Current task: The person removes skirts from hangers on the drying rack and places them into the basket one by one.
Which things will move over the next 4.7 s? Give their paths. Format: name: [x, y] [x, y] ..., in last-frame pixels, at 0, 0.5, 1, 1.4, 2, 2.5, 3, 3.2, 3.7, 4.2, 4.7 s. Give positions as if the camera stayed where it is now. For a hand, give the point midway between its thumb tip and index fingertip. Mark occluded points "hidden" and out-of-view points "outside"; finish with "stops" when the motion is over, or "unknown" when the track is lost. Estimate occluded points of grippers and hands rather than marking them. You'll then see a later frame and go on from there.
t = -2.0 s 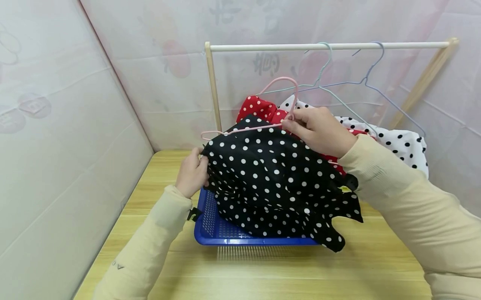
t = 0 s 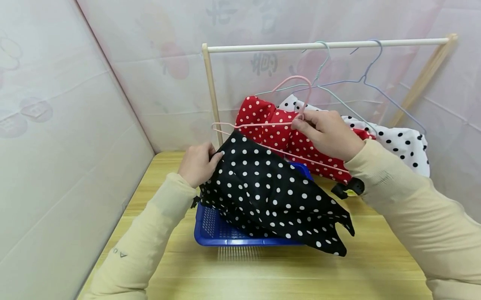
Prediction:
black polka-dot skirt: [269, 197] [271, 204] [272, 208] stops
pink hanger: [298, 122] [310, 117] [306, 128] [297, 140] [286, 159] [265, 148] [262, 150] [269, 149] [298, 128] [311, 99] [292, 81]
left hand: [220, 156] [211, 168] [209, 148] [222, 157] [216, 173] [200, 174] [200, 176] [198, 177] [205, 205] [208, 218] [209, 221]
right hand: [300, 125] [310, 121] [308, 135] [300, 148] [294, 166] [321, 174] [328, 182] [337, 182] [358, 173] [368, 153] [345, 132]

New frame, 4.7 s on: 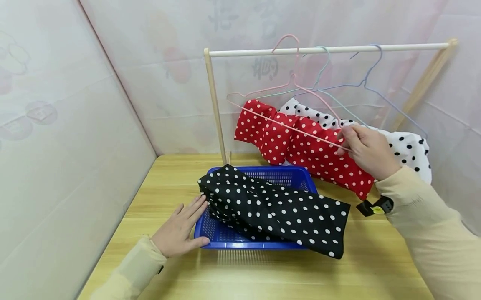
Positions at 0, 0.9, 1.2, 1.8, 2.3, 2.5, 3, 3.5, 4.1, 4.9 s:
pink hanger: [292, 84] [255, 73] [246, 76] [234, 89] stops
right hand: [346, 135] [306, 114] [297, 115] [282, 127] [280, 133] [283, 133] [304, 128] [339, 114] [365, 116] [355, 119]

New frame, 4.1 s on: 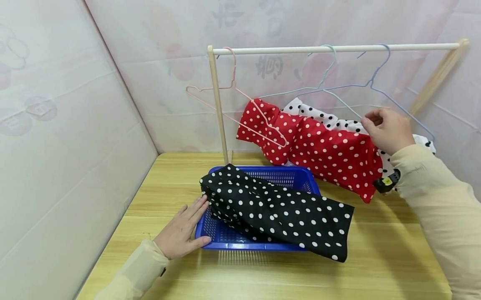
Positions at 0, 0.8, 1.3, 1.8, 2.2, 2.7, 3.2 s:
right hand: [371, 117] [360, 119] [361, 117] stops

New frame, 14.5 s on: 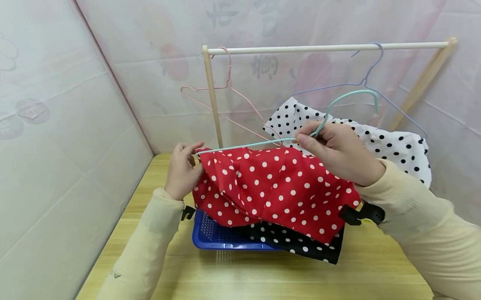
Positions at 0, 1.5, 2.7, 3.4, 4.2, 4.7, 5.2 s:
mint green hanger: [307, 137] [295, 147] [291, 153] [303, 151] [302, 154] [303, 155] [309, 156]
left hand: [206, 153] [219, 155] [218, 158] [209, 169] [216, 166] [223, 183] [212, 180]
right hand: [303, 142] [291, 152] [285, 158] [300, 156] [298, 159] [300, 161] [306, 161]

